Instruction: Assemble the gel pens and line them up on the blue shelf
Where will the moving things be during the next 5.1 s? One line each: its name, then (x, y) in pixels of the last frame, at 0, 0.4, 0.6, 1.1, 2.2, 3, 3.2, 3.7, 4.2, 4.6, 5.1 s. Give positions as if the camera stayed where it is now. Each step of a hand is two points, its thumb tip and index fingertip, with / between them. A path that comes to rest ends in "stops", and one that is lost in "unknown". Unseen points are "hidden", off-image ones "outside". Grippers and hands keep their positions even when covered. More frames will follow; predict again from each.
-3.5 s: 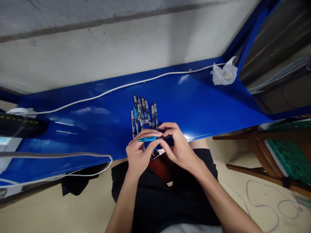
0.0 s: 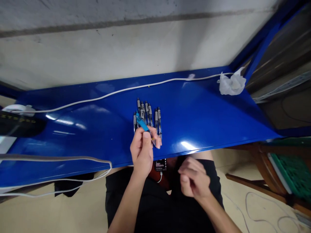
blue gel pen: (147, 131) (159, 132) (157, 131) (156, 133) (158, 133) (156, 133) (156, 134) (159, 135) (163, 138) (162, 137) (160, 136)
left hand: (148, 132)/(156, 134) (159, 138)/(166, 135) (156, 137)/(160, 135) (159, 139)/(160, 137) (160, 139)/(158, 143) (154, 138)/(163, 136) (159, 140)/(159, 139) (161, 142)/(160, 143) (166, 142)/(164, 145) (160, 141)/(169, 140) (161, 140)/(162, 144)
right hand: (181, 176)/(176, 174) (161, 175)/(163, 161) (159, 180)/(157, 168) (160, 177)/(160, 164) (160, 177)/(164, 159) (160, 176)/(162, 158) (158, 171)/(160, 156) (158, 168)/(160, 160) (158, 169)/(161, 163) (159, 176)/(159, 165) (159, 181)/(156, 165)

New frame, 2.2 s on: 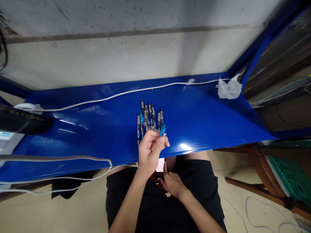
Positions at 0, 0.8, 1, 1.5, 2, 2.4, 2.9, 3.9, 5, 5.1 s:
blue gel pen: (162, 132) (160, 132) (160, 133) (162, 133) (166, 137) (165, 136) (163, 135) (159, 132) (169, 142) (171, 143)
left hand: (164, 138)/(161, 141) (158, 136)/(166, 135) (163, 138)/(162, 138) (165, 140)/(163, 141) (168, 140)/(166, 143) (163, 139)/(172, 138) (165, 138)/(165, 142) (158, 137)/(165, 130) (173, 141)/(172, 141) (175, 143)/(173, 142)
right hand: (161, 178)/(164, 160) (160, 177)/(163, 160) (159, 172)/(160, 157) (158, 169)/(160, 161) (159, 170)/(161, 165) (159, 177)/(160, 166) (159, 182)/(157, 166) (163, 178)/(164, 163) (174, 163)/(174, 157) (174, 160)/(177, 149)

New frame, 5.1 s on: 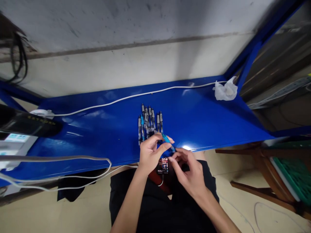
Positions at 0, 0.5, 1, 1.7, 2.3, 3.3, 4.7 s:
blue gel pen: (169, 143) (166, 142) (195, 131) (204, 140) (204, 141) (175, 118) (169, 121)
left hand: (172, 142)/(170, 142) (165, 142)/(169, 141) (153, 138)/(154, 130) (145, 135)/(147, 130) (145, 135)/(149, 132) (145, 136)/(149, 133) (151, 137)/(149, 128)
right hand: (172, 160)/(175, 149) (174, 151)/(166, 147) (204, 123)/(199, 126) (223, 126)/(217, 139) (223, 125)/(218, 140) (165, 128)/(169, 112) (166, 178)/(164, 167)

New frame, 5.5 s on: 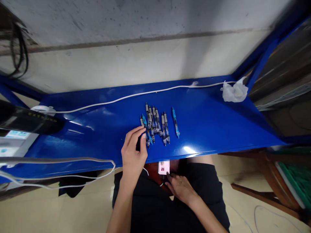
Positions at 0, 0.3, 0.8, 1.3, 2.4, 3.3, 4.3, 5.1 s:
black and grey gel pen: (144, 128) (145, 129) (145, 130) (143, 129) (143, 130) (143, 132) (145, 142) (139, 136)
left hand: (145, 136)/(148, 130) (146, 136)/(148, 129) (147, 136)/(149, 129) (145, 135)/(144, 127) (145, 137)/(144, 130) (143, 137)/(142, 130) (142, 143)/(142, 140) (140, 140)/(139, 135)
right hand: (168, 182)/(166, 177) (168, 186)/(167, 176) (169, 186)/(167, 176) (168, 182)/(165, 170) (164, 175)/(163, 161) (164, 173)/(165, 160) (172, 167)/(174, 157) (172, 165)/(174, 158)

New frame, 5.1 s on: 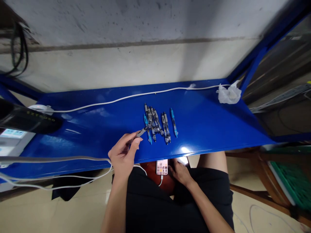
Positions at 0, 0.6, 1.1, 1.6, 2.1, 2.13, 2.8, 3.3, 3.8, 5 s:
black and grey gel pen: (138, 135) (82, 74) (120, 83) (122, 83) (131, 83) (132, 83) (145, 85) (153, 91) (147, 86) (149, 90)
left hand: (139, 139)/(139, 134) (87, 79)/(89, 73) (122, 83)/(125, 86) (119, 80)/(129, 86) (134, 80)/(134, 82) (135, 80)/(134, 82) (148, 86)/(148, 88) (158, 93)/(154, 90) (148, 87)/(148, 87) (147, 86)/(146, 88)
right hand: (169, 165)/(172, 158) (166, 168)/(169, 158) (166, 166)/(168, 164) (167, 162)/(168, 160) (166, 165)/(168, 162) (166, 164)/(168, 162) (167, 162)/(168, 160) (165, 163)/(169, 162) (168, 170)/(167, 169) (158, 94)/(158, 97)

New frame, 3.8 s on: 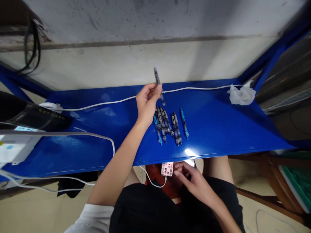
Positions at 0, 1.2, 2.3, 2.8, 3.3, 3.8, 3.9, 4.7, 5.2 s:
black and grey gel pen: (159, 86) (160, 90) (164, 93) (165, 94) (165, 94) (167, 92) (167, 92) (159, 90) (166, 93)
left hand: (161, 86)/(160, 87) (158, 85)/(157, 88) (166, 92)/(160, 94) (167, 93)/(162, 95) (167, 92)/(160, 97) (170, 92)/(164, 91) (169, 92)/(164, 91) (157, 83)/(153, 91) (170, 93)/(164, 91)
right hand: (177, 172)/(175, 171) (170, 94)/(168, 98) (168, 97)/(166, 97) (168, 98)/(166, 97) (168, 98)/(166, 98) (170, 97)/(167, 98) (170, 97)/(167, 97) (170, 96)/(167, 97) (168, 97)/(167, 92)

